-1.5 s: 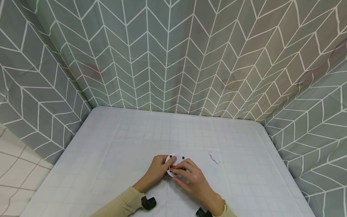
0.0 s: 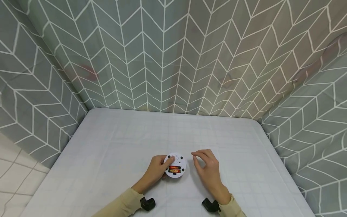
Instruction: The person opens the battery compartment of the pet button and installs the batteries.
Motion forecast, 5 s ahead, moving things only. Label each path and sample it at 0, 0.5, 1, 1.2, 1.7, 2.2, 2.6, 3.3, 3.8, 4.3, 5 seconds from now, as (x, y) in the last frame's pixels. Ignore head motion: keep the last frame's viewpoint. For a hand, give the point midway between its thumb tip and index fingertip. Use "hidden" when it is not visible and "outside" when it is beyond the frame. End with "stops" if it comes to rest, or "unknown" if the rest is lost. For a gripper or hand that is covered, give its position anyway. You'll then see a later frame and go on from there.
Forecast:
small white battery cover: (213, 156) (213, 156) (213, 157) (213, 157) (209, 156) (199, 157) (195, 158) (184, 165) (177, 168) (174, 170) (173, 170)
right hand: (192, 157) (204, 154) (210, 157) (210, 157) (205, 156) (196, 158) (192, 158) (181, 168) (176, 173) (173, 176) (173, 175)

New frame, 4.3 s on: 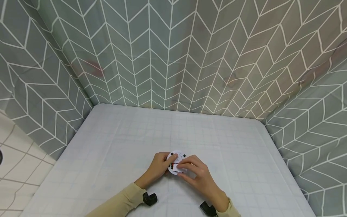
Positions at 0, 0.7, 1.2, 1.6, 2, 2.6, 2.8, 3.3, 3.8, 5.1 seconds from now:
right hand: (176, 173) (176, 172) (175, 172) (176, 168) (178, 163) (176, 164) (176, 162) stops

